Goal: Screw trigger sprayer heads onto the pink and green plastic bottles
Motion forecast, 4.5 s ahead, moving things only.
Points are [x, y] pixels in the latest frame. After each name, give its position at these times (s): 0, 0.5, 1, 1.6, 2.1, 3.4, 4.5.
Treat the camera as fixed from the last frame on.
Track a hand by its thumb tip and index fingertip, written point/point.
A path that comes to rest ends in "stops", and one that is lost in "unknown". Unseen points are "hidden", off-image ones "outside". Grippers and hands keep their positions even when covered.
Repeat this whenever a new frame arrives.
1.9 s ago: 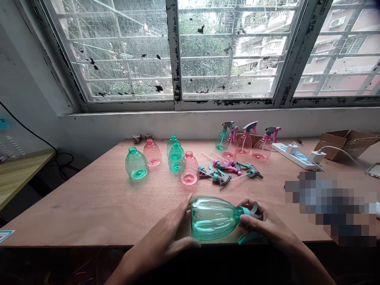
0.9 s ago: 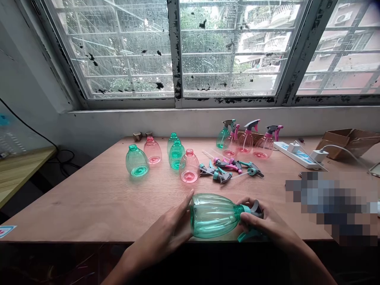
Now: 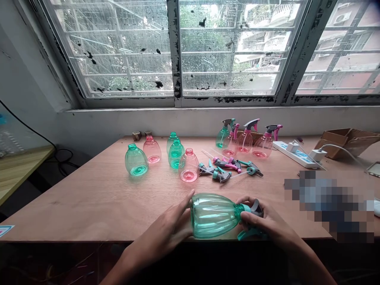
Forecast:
left hand: [193, 232]/[194, 191] [192, 232]/[193, 192] [192, 232]/[193, 191] [193, 237]/[192, 191] [194, 243]/[191, 192] [189, 229]/[193, 191] [193, 241]/[192, 192]

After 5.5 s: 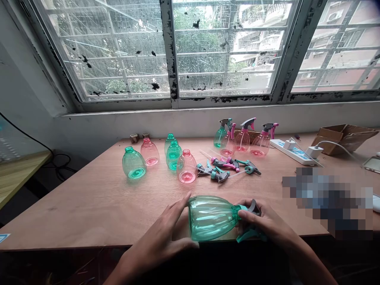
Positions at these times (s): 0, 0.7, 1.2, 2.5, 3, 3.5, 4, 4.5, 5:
left hand: [193, 243]/[191, 194] [189, 235]/[192, 195] [187, 232]/[192, 195] [192, 241]/[189, 193] [193, 244]/[187, 192] [193, 247]/[189, 192] [192, 242]/[191, 192] stops
right hand: [237, 211]/[236, 216] [238, 212]/[234, 207] stops

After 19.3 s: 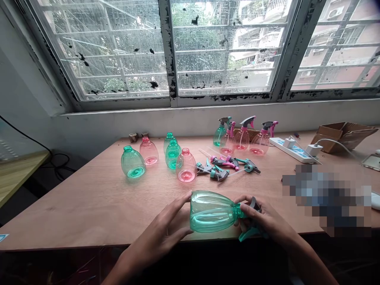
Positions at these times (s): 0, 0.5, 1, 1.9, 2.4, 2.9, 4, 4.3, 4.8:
left hand: [189, 229]/[192, 194] [188, 228]/[192, 197] [187, 226]/[192, 198] [186, 228]/[191, 194] [190, 235]/[194, 201] [193, 235]/[192, 194] [191, 237]/[190, 193] [191, 232]/[193, 197] [189, 229]/[193, 194]
right hand: [239, 205]/[234, 208] [238, 216]/[234, 200] [237, 209]/[237, 208] [236, 212]/[235, 207] [236, 210]/[236, 209] stops

